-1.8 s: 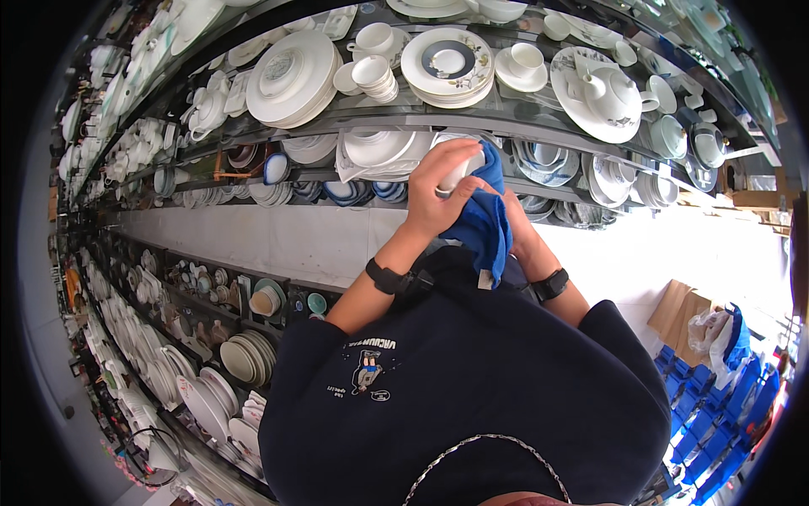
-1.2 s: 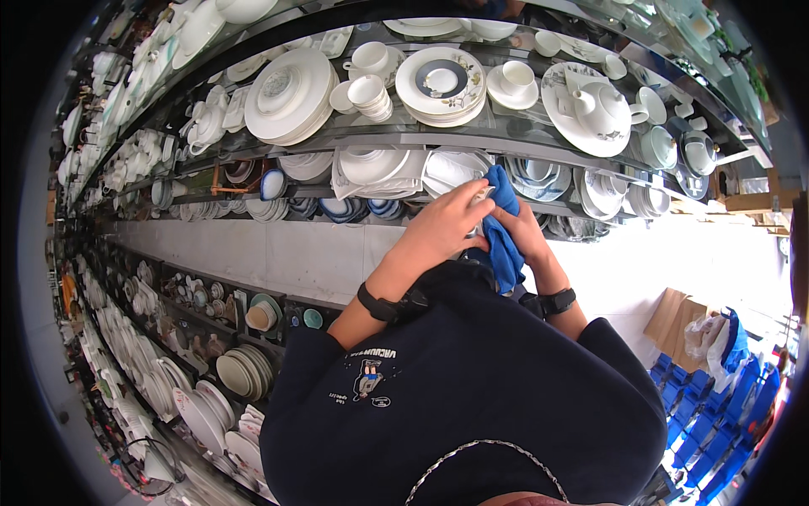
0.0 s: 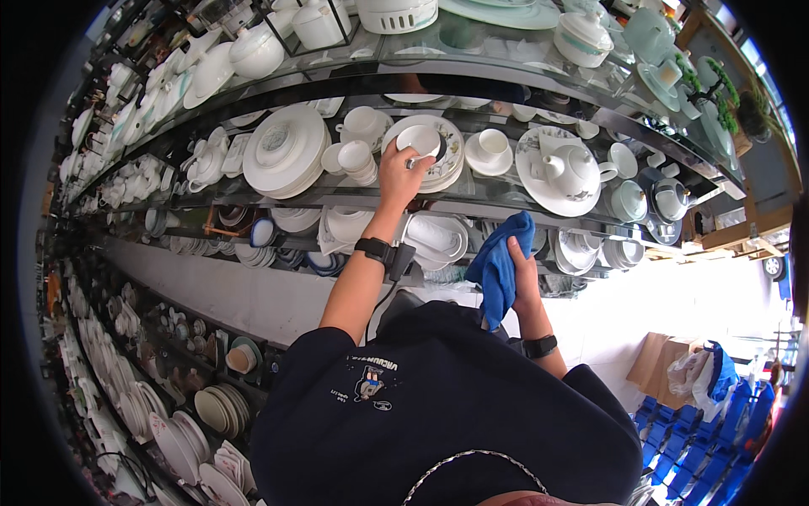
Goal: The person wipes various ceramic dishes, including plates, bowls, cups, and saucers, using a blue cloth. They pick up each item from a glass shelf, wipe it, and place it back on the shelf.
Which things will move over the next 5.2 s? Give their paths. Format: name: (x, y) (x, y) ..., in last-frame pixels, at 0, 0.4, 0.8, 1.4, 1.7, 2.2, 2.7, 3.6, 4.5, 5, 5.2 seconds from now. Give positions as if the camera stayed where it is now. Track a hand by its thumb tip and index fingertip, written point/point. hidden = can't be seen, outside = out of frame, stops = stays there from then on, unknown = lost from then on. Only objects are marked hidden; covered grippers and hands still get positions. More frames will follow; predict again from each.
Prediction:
blue cloth: (498, 263) (501, 262) (494, 263) (465, 257) (444, 257) (417, 267) (411, 273) (377, 243) (370, 259) (353, 252) (343, 234)
small white bowl: (355, 156) (355, 156) (355, 156) (355, 156) (355, 156) (359, 152) (344, 150) (332, 224) (344, 263) (333, 245) (313, 231)
left hand: (433, 161)/(420, 158) (437, 157)/(422, 155) (435, 160)/(425, 154) (383, 172)/(356, 148) (368, 179)/(330, 155) (374, 164)/(347, 135) (363, 165)/(330, 132) (334, 231)/(343, 201) (314, 232)/(349, 219) (332, 237)/(344, 220) (317, 231)/(324, 207)
right hand: (512, 237)/(499, 241) (513, 235)/(500, 238) (505, 233)/(493, 239) (473, 227)/(461, 234) (453, 226)/(442, 232) (425, 236)/(419, 240) (427, 244)/(418, 247) (359, 238)/(379, 220) (358, 279)/(367, 233) (342, 259)/(349, 228) (327, 244)/(340, 218)

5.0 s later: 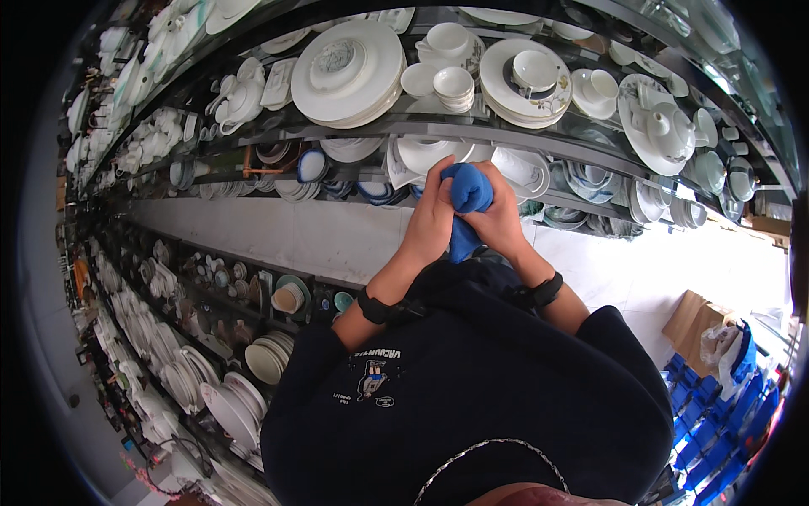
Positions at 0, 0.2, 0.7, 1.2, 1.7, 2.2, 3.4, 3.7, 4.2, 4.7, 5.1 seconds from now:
blue cloth: (468, 200) (454, 178) (412, 168) (417, 166) (435, 161) (497, 172) (490, 172) (489, 173) (467, 170) (436, 170) (383, 139)
small white bowl: (447, 192) (427, 176) (366, 141) (363, 163) (399, 168) (435, 94) (452, 82) stops
small grey patterned saucer: (335, 57) (335, 57) (335, 57) (335, 57) (335, 57) (335, 57) (335, 57) (335, 57) (335, 57) (346, 57) (336, 127)
left hand: (447, 183)/(452, 159) (431, 177)/(433, 144) (386, 174)/(395, 129) (395, 200)/(376, 137) (411, 196)/(410, 139) (455, 118)/(432, 81) (470, 112)/(442, 60) (459, 111)/(429, 62) (361, 72)/(336, 50) (366, 67)/(334, 39) (364, 153)/(341, 93)
right hand: (452, 207)/(463, 171) (433, 189)/(448, 157) (399, 144)/(407, 140) (398, 152)/(413, 141) (415, 154)/(437, 137) (510, 142)/(509, 145) (498, 145)/(498, 147) (494, 146)/(494, 147) (466, 148)/(470, 147) (441, 144)/(450, 141) (389, 124)/(396, 116)

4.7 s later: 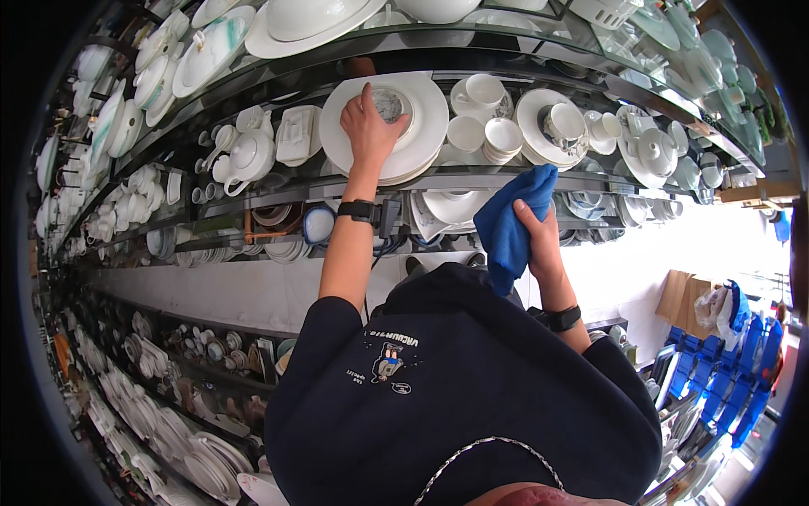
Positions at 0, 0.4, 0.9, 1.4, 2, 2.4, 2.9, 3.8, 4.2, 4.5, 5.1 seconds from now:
blue cloth: (509, 225) (469, 201) (430, 237) (421, 250) (422, 212) (410, 210) (375, 243) (379, 250) (428, 257) (453, 263) (468, 228)
small grey patterned saucer: (386, 106) (437, 191) (393, 232) (383, 257) (367, 246) (347, 237) (359, 203) (360, 213) (370, 220) (410, 223) (428, 205)
left hand: (403, 117)/(370, 85) (449, 216)/(442, 155) (423, 259)/(399, 194) (408, 293)/(396, 207) (397, 261)/(375, 195) (354, 258)/(361, 174) (335, 204)/(376, 172) (348, 200)/(379, 186) (331, 215)/(368, 180) (409, 237)/(411, 193) (447, 239)/(424, 176)
right hand: (517, 202)/(514, 196) (485, 187)/(474, 176) (418, 216)/(422, 202) (401, 249)/(408, 207) (408, 215)/(407, 201) (392, 221)/(400, 192) (381, 264)/(365, 225) (387, 261)/(370, 229) (429, 235)/(429, 228) (472, 225)/(456, 220) (484, 190)/(456, 191)

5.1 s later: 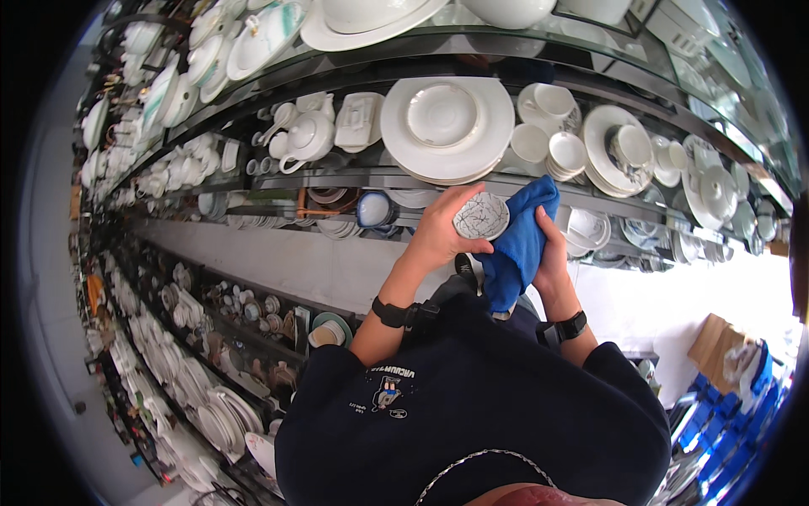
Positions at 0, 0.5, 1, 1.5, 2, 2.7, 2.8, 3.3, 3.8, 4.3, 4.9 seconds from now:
blue cloth: (518, 243) (501, 226) (506, 236) (489, 227) (477, 230) (435, 241) (439, 244) (459, 240) (451, 213) (474, 239) (426, 242)
small grey patterned saucer: (480, 216) (454, 184) (446, 111) stops
white ceramic chopstick rest: hidden hidden hidden (343, 130) (343, 130) (348, 120) (348, 118) (351, 112) (401, 219) (431, 251) hidden
left hand: (495, 253)/(481, 184) (471, 215)/(455, 155) (465, 131)/(444, 94) (468, 134)/(446, 92) (396, 169)/(383, 149) (379, 124)/(357, 123) (380, 116)/(357, 115) (371, 110)/(355, 113) (427, 232)/(418, 216) (449, 258)/(449, 251) (402, 261)/(406, 237)
right hand: (540, 207)/(512, 202) (528, 189)/(499, 187) (548, 209)/(525, 198) (538, 201)/(511, 187) (520, 216)/(484, 190) (455, 227)/(442, 204) (462, 225)/(447, 202) (502, 218)/(467, 195) (479, 206)/(451, 194) (470, 237)/(471, 224) (407, 252)/(425, 229)

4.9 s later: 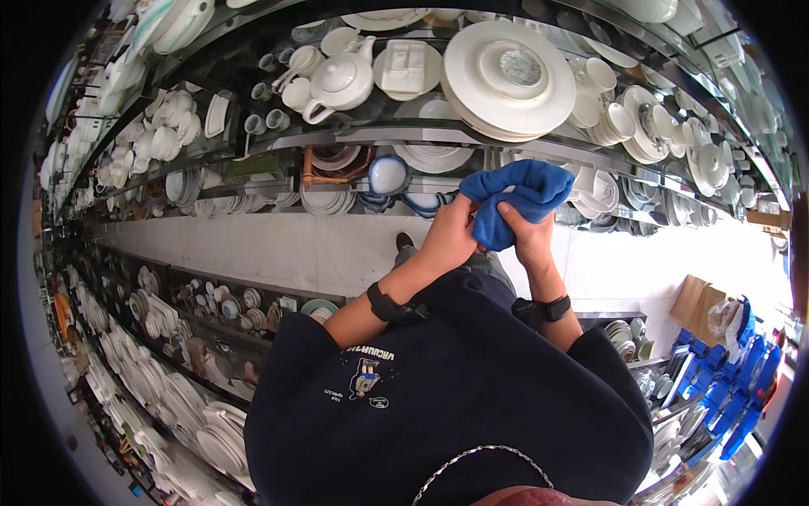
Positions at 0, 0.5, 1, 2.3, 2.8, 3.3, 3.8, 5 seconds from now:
blue cloth: (516, 196) (408, 186) (426, 166) (479, 184) (507, 188) (501, 190) (487, 185) hidden
white ceramic chopstick rest: hidden hidden hidden (440, 195) (412, 105) (412, 93) (407, 80) (403, 84)
left hand: (485, 219)/(487, 192) (386, 215)/(393, 180) (391, 203)/(394, 193) (441, 200)/(432, 195) (405, 108)/(406, 122) (406, 97)/(405, 108) (396, 76)/(391, 90) (390, 83)/(375, 78)
right hand: (499, 207)/(510, 183) (394, 183)/(415, 164) (413, 162)/(435, 144) (473, 179)/(482, 167) (515, 170)/(516, 164) (508, 175)/(506, 168) (493, 167)/(492, 161) unknown

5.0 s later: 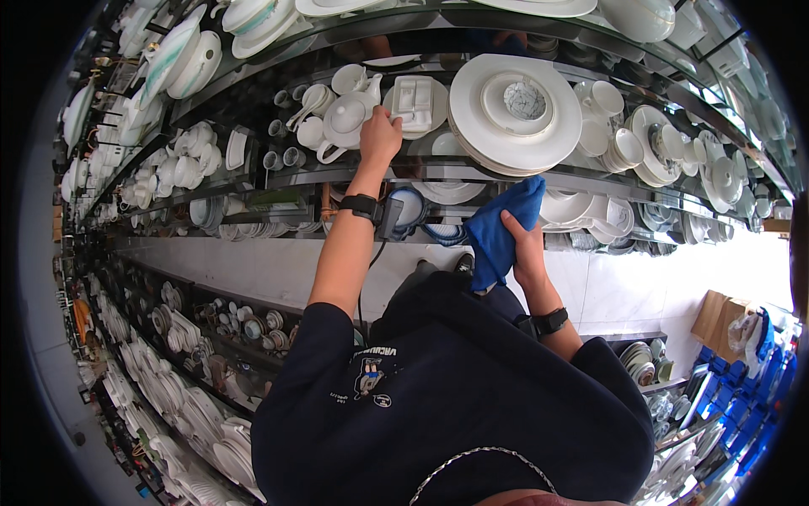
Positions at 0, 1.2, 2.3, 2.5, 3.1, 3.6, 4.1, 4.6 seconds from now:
blue cloth: hidden (466, 225) (360, 245) (357, 248) (311, 223) (299, 228) (331, 224) (269, 254)
small grey patterned cup: (293, 157) (293, 157) (293, 157) (291, 158) (258, 230) (252, 240) (245, 264) (259, 250)
left hand: (401, 119)/(385, 114) (367, 175)/(360, 167) (311, 165)/(305, 161) (310, 165)/(305, 164) (285, 239)/(281, 238) (280, 253)/(276, 252) (268, 264)/(267, 257) (263, 236)/(283, 225)

